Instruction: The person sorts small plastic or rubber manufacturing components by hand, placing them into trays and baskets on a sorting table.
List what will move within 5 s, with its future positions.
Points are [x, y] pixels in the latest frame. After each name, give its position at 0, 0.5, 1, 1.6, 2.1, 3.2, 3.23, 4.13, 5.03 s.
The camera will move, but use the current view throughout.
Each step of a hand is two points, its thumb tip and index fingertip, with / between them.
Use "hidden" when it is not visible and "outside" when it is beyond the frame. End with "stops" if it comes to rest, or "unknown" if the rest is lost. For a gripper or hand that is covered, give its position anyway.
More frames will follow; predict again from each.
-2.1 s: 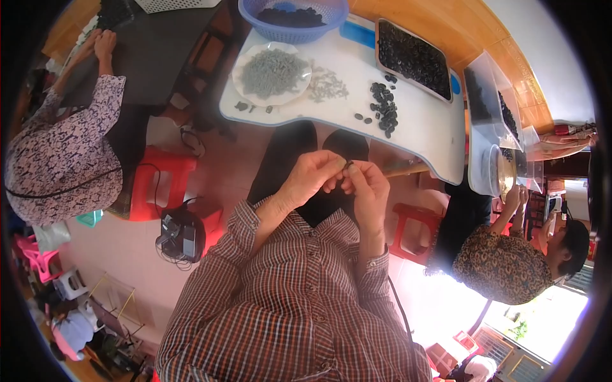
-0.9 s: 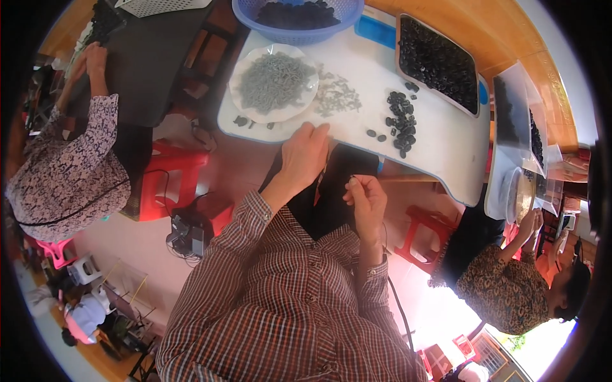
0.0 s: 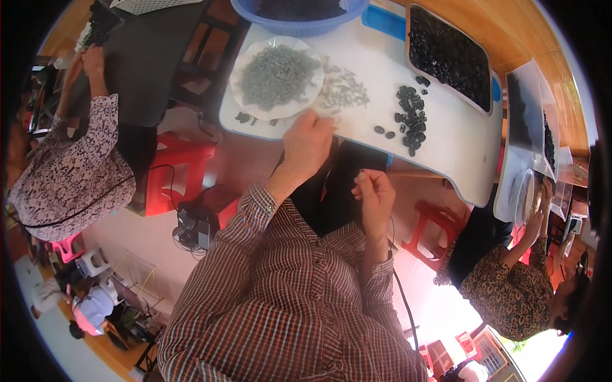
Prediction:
small black plastic housing: [362, 171] [358, 171] [368, 170] [374, 181] [371, 187] [369, 190] stops
left hand: [330, 130]/[331, 122] [335, 137]/[338, 129] [332, 141]/[335, 136] [363, 179]/[366, 175] [362, 182]/[366, 183] stops
right hand: [362, 175]/[360, 174] [360, 174]/[358, 173] [371, 174]/[366, 172] [382, 184]/[376, 181] [376, 192]/[371, 188] [376, 194]/[369, 192] [376, 194]/[369, 192] [374, 195]/[368, 190] [370, 192]/[368, 192]

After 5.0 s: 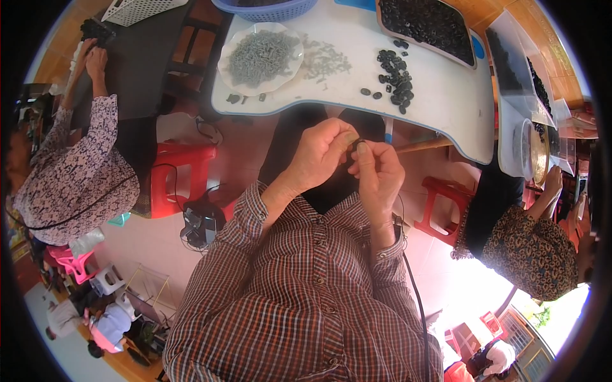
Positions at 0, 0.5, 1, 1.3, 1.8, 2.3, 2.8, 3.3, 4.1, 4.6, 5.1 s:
small black plastic housing: [358, 142] [359, 143] [358, 143] [357, 144] [358, 144] [357, 140] [358, 139] [359, 138] [363, 136] [365, 134] [368, 132]
left hand: [353, 133]/[354, 138] [349, 129]/[353, 139] [350, 131]/[353, 140] [350, 133]/[352, 138] [353, 132]/[354, 137] [349, 130]/[350, 133] [352, 130]/[352, 135] [350, 130]/[349, 133] [355, 129]/[355, 131] [358, 123]/[358, 124] [366, 101]/[366, 92]
right hand: [363, 146]/[361, 147] [367, 146]/[362, 148] [365, 147]/[360, 148] [363, 147]/[361, 150] [361, 148]/[361, 150] [363, 146]/[358, 145] [361, 144]/[358, 148] [364, 142]/[359, 144] [368, 141]/[362, 143] [370, 137]/[366, 140] [373, 136]/[370, 139]

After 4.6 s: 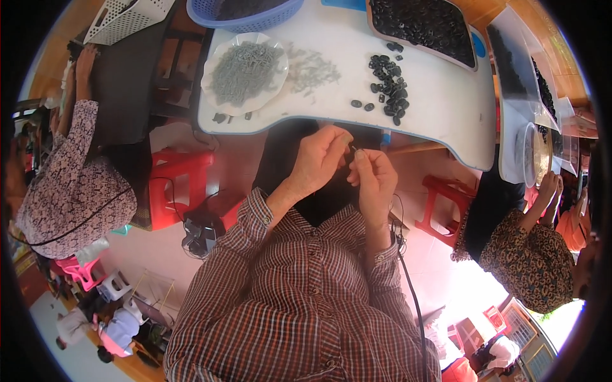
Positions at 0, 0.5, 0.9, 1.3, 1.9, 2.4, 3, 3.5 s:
small black plastic housing: [356, 150] [360, 147] [358, 147] [356, 151] [351, 156] [349, 156] [350, 159] [347, 161]
black oval plastic cap: [356, 103] [352, 105] [349, 107] [330, 122] [335, 142] [340, 146] [343, 154] [342, 157]
left hand: [347, 139]/[348, 140] [358, 111]/[357, 102] [348, 112]/[353, 106] [318, 121]/[334, 111] [327, 145]/[336, 130] [333, 151]/[343, 136] [340, 164]/[349, 145] [340, 167]/[349, 148]
right hand: [360, 154]/[357, 156] [364, 151]/[361, 154] [362, 150]/[360, 153] [361, 155]/[358, 157] [356, 160]/[353, 161] [354, 160]/[351, 161] stops

